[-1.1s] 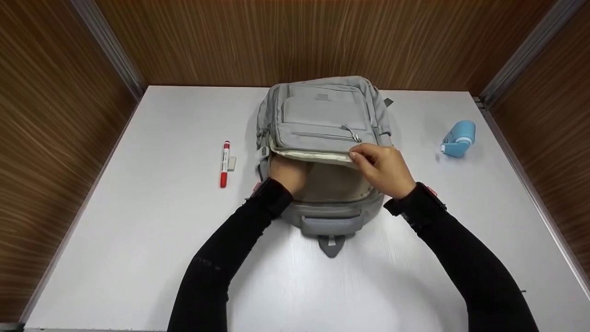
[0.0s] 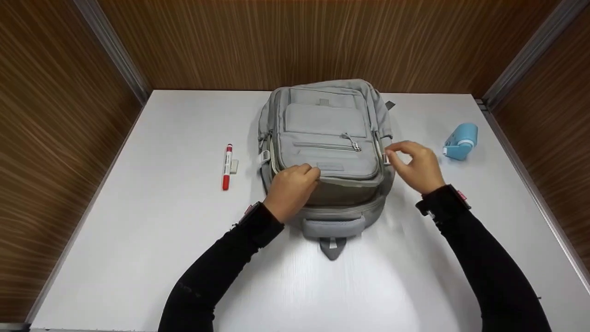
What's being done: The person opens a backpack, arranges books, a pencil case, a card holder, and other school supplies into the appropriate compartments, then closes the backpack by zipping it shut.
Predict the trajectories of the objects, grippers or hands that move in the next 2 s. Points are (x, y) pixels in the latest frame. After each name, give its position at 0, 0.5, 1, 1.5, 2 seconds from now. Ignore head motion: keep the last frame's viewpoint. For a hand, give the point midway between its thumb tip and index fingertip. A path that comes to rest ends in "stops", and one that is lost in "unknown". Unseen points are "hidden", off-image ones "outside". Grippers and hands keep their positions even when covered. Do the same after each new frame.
right hand: (392, 149) (453, 122) (466, 132) (466, 132) unknown

